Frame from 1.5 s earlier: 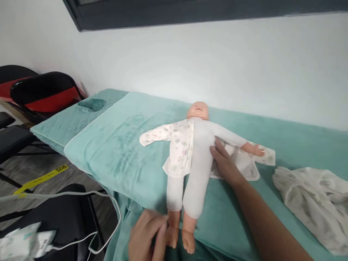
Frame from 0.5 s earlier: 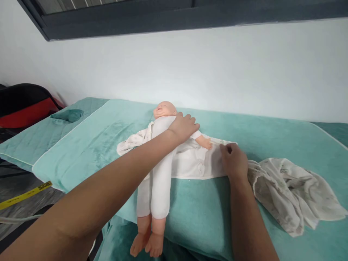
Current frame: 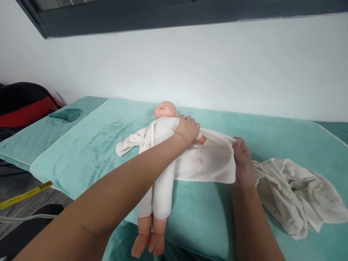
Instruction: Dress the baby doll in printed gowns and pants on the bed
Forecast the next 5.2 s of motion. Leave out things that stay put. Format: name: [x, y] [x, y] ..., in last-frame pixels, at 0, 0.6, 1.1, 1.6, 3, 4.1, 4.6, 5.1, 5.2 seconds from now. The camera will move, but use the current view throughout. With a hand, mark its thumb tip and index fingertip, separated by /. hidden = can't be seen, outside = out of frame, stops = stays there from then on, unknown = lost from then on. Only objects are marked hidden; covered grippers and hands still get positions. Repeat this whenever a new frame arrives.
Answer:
baby doll: [162, 159] [167, 165] stops
printed long-sleeved baby gown: [188, 154] [172, 147] [162, 150] [157, 150] [150, 153] [127, 256] stops
printed baby pants: [295, 195] [295, 195] [295, 195] [295, 195] [295, 195] [198, 158] [160, 165] [144, 164] [155, 166]
left hand: [194, 137]/[194, 129] [176, 123]/[179, 123] [148, 148]/[152, 142] [128, 154]/[129, 143] [108, 145]/[112, 138] [159, 183]/[155, 148] [55, 197]/[93, 173] [78, 183]/[119, 163] [78, 186]/[113, 159]
right hand: [235, 142]/[230, 147] [188, 180]/[177, 156] [194, 148]/[195, 157] [185, 159]/[189, 167] [182, 180]/[184, 179] [178, 181]/[177, 151] [80, 177]/[118, 175] [68, 156]/[113, 164] [108, 148]/[136, 159]

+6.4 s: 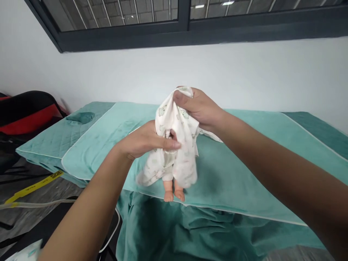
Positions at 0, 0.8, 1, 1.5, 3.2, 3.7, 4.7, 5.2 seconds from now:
printed baby pants: [174, 139] [177, 146] [169, 143] [168, 149] [180, 174] [180, 163] [176, 159] [177, 159]
left hand: [178, 141]/[175, 136] [182, 147]/[182, 139] [171, 127]/[173, 122] [160, 140]/[165, 131] [187, 164]/[190, 156] [181, 149]/[181, 146] [177, 145]/[176, 144] [181, 145]/[182, 146]
right hand: [174, 89]/[174, 104] [170, 103]/[166, 113] [169, 119]/[165, 126] [169, 144]/[163, 147] unknown

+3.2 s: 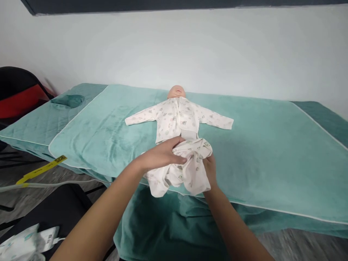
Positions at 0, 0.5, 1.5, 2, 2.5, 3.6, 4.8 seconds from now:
printed baby pants: [181, 167] [179, 154] [176, 150] [177, 150] [177, 151] [177, 155] [177, 158]
left hand: [190, 156]/[192, 147] [182, 138]/[182, 136] [178, 135]/[177, 133] [183, 134]/[184, 136] [182, 137]/[184, 135] [178, 142]/[181, 133] [178, 153]/[181, 143]

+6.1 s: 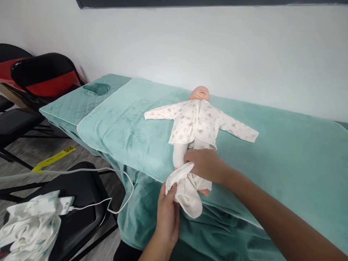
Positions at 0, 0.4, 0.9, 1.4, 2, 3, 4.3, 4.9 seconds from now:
printed baby pants: [188, 187] [188, 181] [188, 169] [188, 162] [190, 167] [189, 168] [189, 162] [190, 152]
left hand: [177, 183]/[173, 175] [176, 176]/[176, 172] [175, 155]/[174, 153] [173, 129]/[174, 136] [184, 133]/[183, 135] [173, 151]/[175, 151] [180, 143]/[177, 143] [178, 120]/[176, 121]
right hand: [188, 165]/[189, 167] [191, 165]/[189, 166] [189, 158]/[191, 158] [193, 151]/[194, 147] [207, 132]/[208, 135] [207, 156]/[208, 154] [211, 144]/[213, 147] [209, 124]/[211, 127]

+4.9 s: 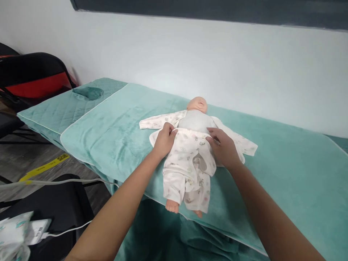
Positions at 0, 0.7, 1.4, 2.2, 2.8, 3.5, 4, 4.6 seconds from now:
baby doll: [191, 146] [193, 146] [193, 146] [193, 146] [194, 145] [196, 144] stops
printed baby pants: [188, 168] [191, 168] [191, 164] [192, 165] [192, 169] [196, 169] stops
left hand: [176, 132]/[174, 133] [181, 127]/[182, 127] [181, 115]/[179, 117] [176, 132]/[177, 130] [177, 137]/[176, 137] [183, 131]/[179, 131] [185, 131]/[180, 130] [181, 130]/[180, 128]
right hand: [208, 137]/[210, 141] [207, 128]/[208, 129] [206, 121]/[204, 122] [212, 134]/[211, 135] [211, 145]/[210, 142] [213, 141]/[217, 136] [215, 142]/[217, 135] [216, 139]/[218, 138]

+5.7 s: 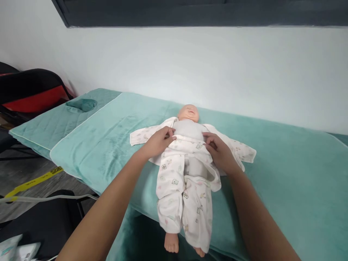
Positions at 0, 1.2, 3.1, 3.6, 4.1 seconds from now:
baby doll: [186, 159] [186, 159] [194, 156] [183, 154] [191, 154]
printed baby pants: [185, 188] [184, 178] [196, 177] [181, 175] [192, 176]
left hand: [176, 138]/[171, 140] [173, 124]/[174, 123] unknown
right hand: [205, 145]/[208, 147] [201, 126]/[201, 128] [209, 141]/[213, 144] [199, 154]/[195, 145] [198, 148]/[197, 144]

